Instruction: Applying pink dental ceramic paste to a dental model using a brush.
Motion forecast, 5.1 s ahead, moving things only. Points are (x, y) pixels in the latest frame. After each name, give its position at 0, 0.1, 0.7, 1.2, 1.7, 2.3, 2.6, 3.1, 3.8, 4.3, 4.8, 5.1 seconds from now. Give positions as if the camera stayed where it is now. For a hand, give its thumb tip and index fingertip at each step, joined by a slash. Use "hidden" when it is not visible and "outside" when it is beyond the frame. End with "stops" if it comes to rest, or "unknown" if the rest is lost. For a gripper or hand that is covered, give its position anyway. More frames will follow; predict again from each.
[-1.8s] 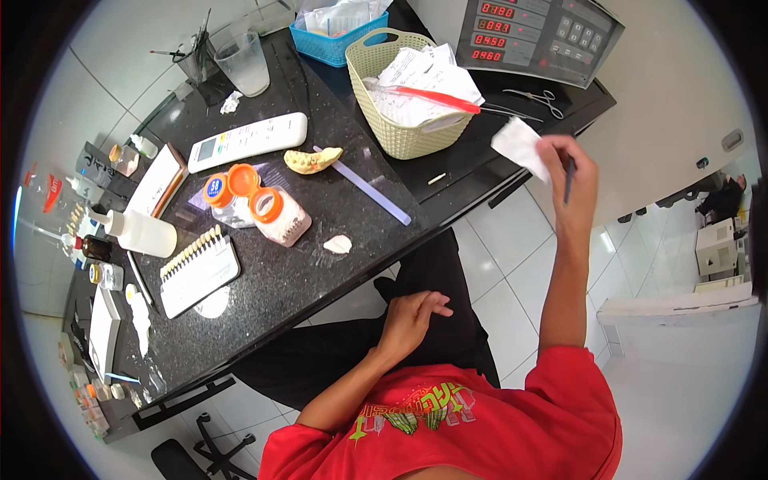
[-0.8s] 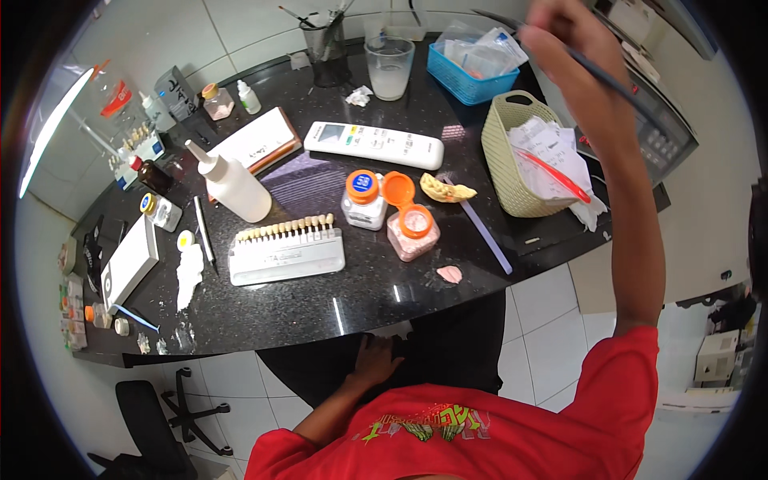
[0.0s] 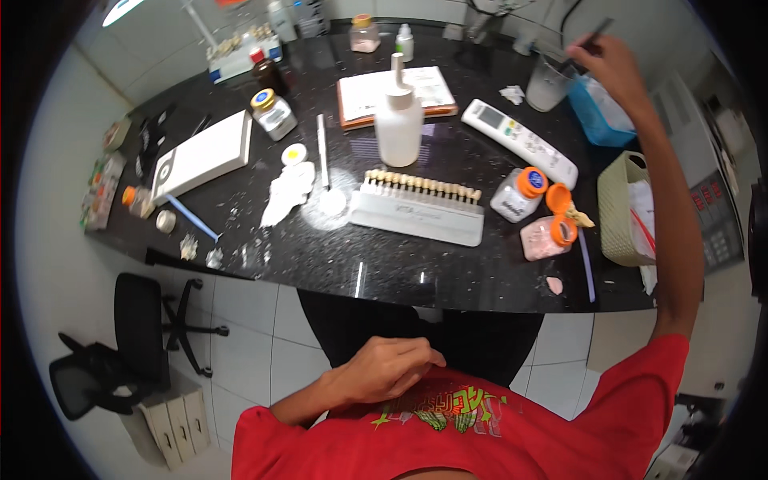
dark-handled ceramic brush: (584, 44) (617, 49) (658, 380) (627, 367) (516, 323) (514, 325) (534, 331) (522, 331) (638, 290) (599, 210) (654, 278) (618, 313)
crumpled white tissue: (288, 192) (288, 192) (283, 184) (470, 261) (472, 267) (467, 270) (468, 271) (468, 271) (459, 267) stops
yellow dental model: (580, 217) (580, 217) (580, 217) (580, 217) (580, 217) (580, 217) (580, 217) (580, 217) (580, 217) (563, 205) (602, 268) (552, 335)
left hand: (421, 367)/(439, 361) (376, 335)/(387, 328) (265, 204)/(266, 196) (451, 289)/(459, 267) (463, 317)/(464, 279) (463, 321)/(459, 285) (463, 324)/(461, 286) (468, 326)/(466, 283) (449, 309)/(429, 305) (447, 331)/(443, 302) (529, 350)/(530, 323) (541, 362)/(542, 295)
right hand: (570, 50)/(575, 47) (607, 47)/(610, 48) (670, 378)/(666, 376) (628, 371)/(629, 359) (508, 326)/(520, 312) (512, 337)/(516, 325) (528, 344)/(533, 333) (525, 344)/(526, 329) (604, 277)/(610, 263) (571, 226)/(580, 217) (599, 289)/(615, 276) (555, 352)/(571, 328)

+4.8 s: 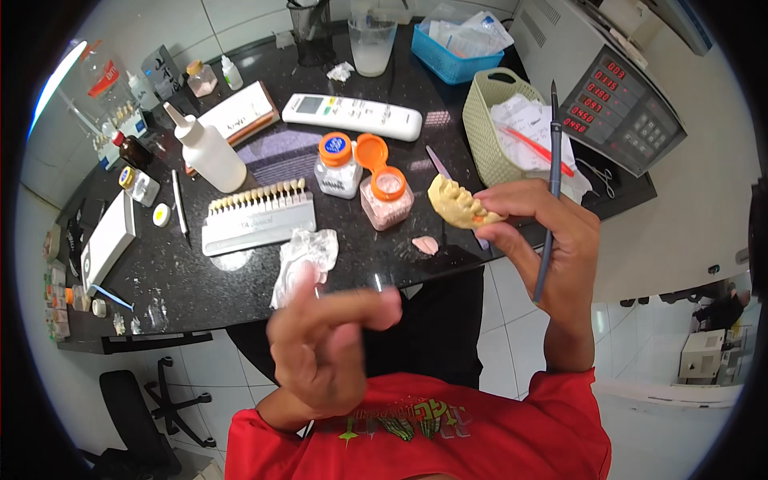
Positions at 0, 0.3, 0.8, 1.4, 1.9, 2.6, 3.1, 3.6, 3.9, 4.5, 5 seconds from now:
dark-handled ceramic brush: (553, 192) (515, 253) (526, 273) (532, 274) (532, 269) (548, 272) (527, 271) (478, 276) (474, 286) (483, 297) (493, 293)
yellow dental model: (462, 205) (424, 307) (431, 325) (426, 306) (419, 298) (406, 295) (402, 291) (406, 296) (407, 301) (411, 306) (414, 297)
small dental crown: hidden hidden (446, 322) (433, 315) (424, 309) (411, 303) (407, 298) (415, 307) (427, 304) stops
left hand: (385, 334)/(373, 302) (434, 339)/(396, 264) (434, 353)/(399, 285) (422, 328)/(389, 265) (422, 321)/(386, 259) (413, 312)/(377, 274) (406, 307)/(375, 279) (412, 320)/(369, 261) (423, 324)/(376, 256) (432, 329)/(384, 261) (415, 315)/(376, 251)
right hand: (478, 232)/(492, 209) (447, 323)/(455, 291) (447, 349)/(457, 303) (442, 329)/(458, 300) (438, 317)/(452, 300) (541, 374)/(499, 297) (512, 296)/(503, 256) (428, 323)/(443, 278) (431, 313)/(437, 285) (439, 305)/(441, 294) (432, 329)/(451, 289)

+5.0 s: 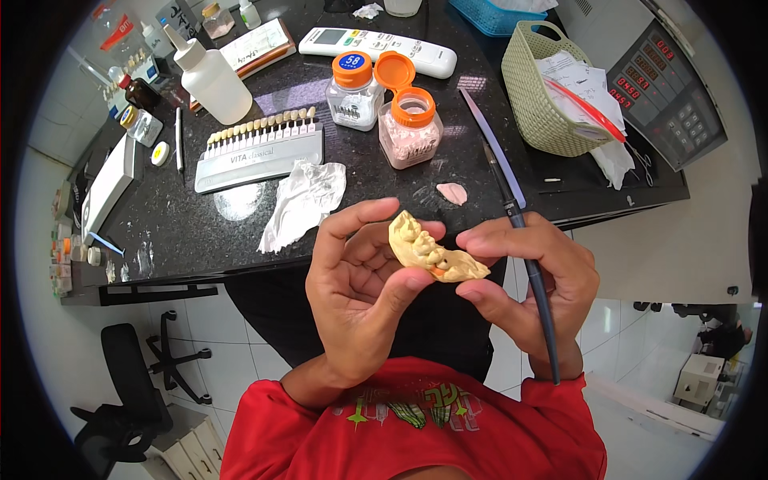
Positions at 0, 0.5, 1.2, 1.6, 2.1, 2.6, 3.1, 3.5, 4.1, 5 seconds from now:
dark-handled ceramic brush: (529, 258) (518, 273) (523, 247) (518, 252) (519, 253) (519, 253) (506, 254) (514, 253) stops
yellow dental model: (432, 252) (417, 250) (435, 269) (441, 265) (443, 265) (444, 263) (441, 264) (444, 271) (443, 271) (449, 276)
small dental crown: (442, 264) (420, 265) (420, 278) (423, 269) (425, 271) (428, 267) (429, 267) (429, 276) (428, 276) (436, 282)
left hand: (431, 276)/(390, 193) (417, 278)/(382, 195) (415, 277)/(400, 233) (418, 271)/(403, 225) (420, 275)/(398, 221) (419, 271)/(416, 256) (425, 274)/(427, 270) (417, 279)/(423, 269) (412, 278)/(420, 270) (425, 282)/(425, 284)
right hand: (450, 296)/(478, 248) (439, 298)/(456, 282) (428, 342)/(496, 262) (418, 339)/(487, 275) (419, 338)/(485, 278) (421, 332)/(489, 271) (422, 328)/(484, 271) (422, 342)/(493, 270) (424, 345)/(492, 269) (432, 354)/(494, 268)

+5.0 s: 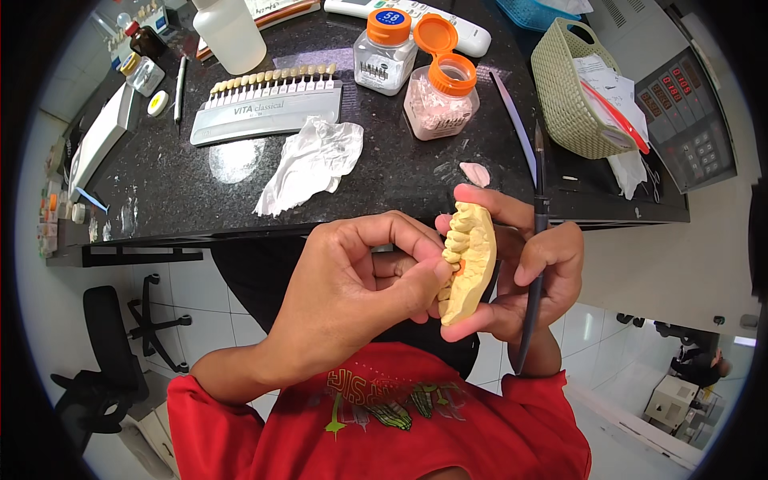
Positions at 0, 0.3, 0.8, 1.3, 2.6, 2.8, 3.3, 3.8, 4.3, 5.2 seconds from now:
dark-handled ceramic brush: (540, 246) (539, 245) (557, 237) (570, 98) (494, 91) stops
yellow dental model: (468, 262) (467, 262) (448, 259) (389, 209) (413, 164) (418, 180) (422, 194) (425, 188) (438, 195) (438, 196)
small dental crown: (454, 266) (453, 265) hidden hidden (414, 145) (427, 163) (437, 177) (439, 173) (449, 170) (453, 181)
left hand: (443, 265)/(440, 267) (438, 263)/(440, 266) (433, 270)/(421, 249) (364, 217)/(353, 197) (409, 202)/(371, 135) (409, 214)/(377, 140) (418, 234)/(397, 156) (421, 222)/(402, 147) (426, 226)/(412, 147) (422, 221)/(410, 152)
right hand: (439, 345)/(517, 258) (445, 353)/(519, 254) (504, 360)/(517, 254) (542, 111)/(533, 104) (449, 191)/(461, 138) (464, 175)/(460, 145) (457, 186)/(462, 171) (453, 177)/(459, 165) (458, 170)/(459, 163) (468, 166)/(469, 170)

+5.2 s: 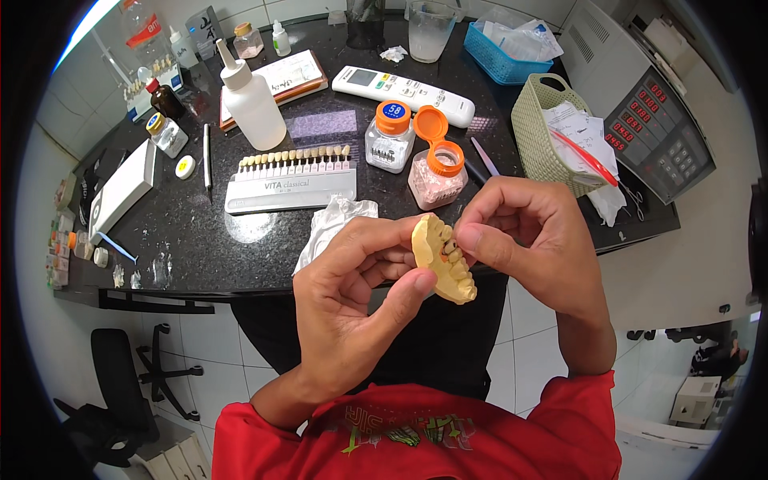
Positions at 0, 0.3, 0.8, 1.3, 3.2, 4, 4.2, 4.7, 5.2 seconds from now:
yellow dental model: (440, 258) (440, 255) (435, 252) (426, 249) (284, 269) (299, 264) stops
small dental crown: (450, 246) (447, 242) (442, 239) (437, 239) hidden (291, 263) stops
left hand: (430, 277)/(417, 225) (434, 275)/(423, 220) (431, 273)/(420, 221) (427, 271)/(412, 220) (299, 302)/(269, 259) (282, 258)/(287, 257) (281, 260)/(289, 261) stops
right hand: (460, 235)/(462, 235) (456, 238)/(459, 229) (454, 245)/(453, 231) (439, 257)/(443, 230) (304, 263)/(312, 227) (310, 253)/(306, 213) stops

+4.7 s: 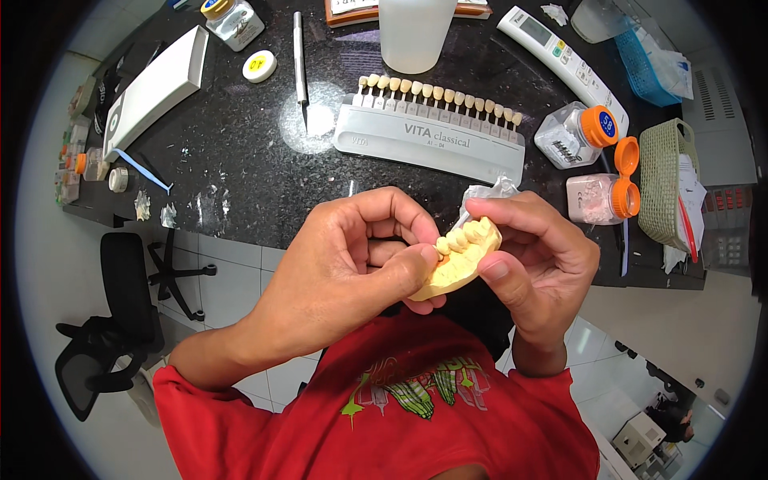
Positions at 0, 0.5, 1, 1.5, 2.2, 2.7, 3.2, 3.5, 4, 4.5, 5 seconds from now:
yellow dental model: (458, 260) (458, 262) (459, 264) (470, 253) (453, 219) (447, 222) (436, 262) (435, 273) (442, 271) (449, 271) (457, 272)
small dental crown: (438, 253) (438, 253) (434, 255) (388, 239) (360, 242) (364, 240) (401, 247) (419, 264) (427, 262) (434, 262) (443, 263)
left hand: (438, 249)/(432, 247) (436, 251)/(433, 247) (432, 258)/(427, 244) (380, 245)/(383, 222) (338, 232)/(356, 225) (344, 238)/(356, 226) (395, 246)/(390, 219) (418, 266)/(410, 211) (423, 269)/(417, 250) (426, 270)/(422, 261) (415, 236)/(430, 253)
right hand: (476, 258)/(478, 202) (477, 259)/(479, 202) (476, 260)/(477, 207) (498, 258)/(511, 209) (474, 244)/(499, 206) (469, 244)/(491, 207) (469, 258)/(472, 203) (465, 266)/(464, 210) (473, 270)/(473, 216) (477, 268)/(479, 214) (496, 267)/(500, 211)

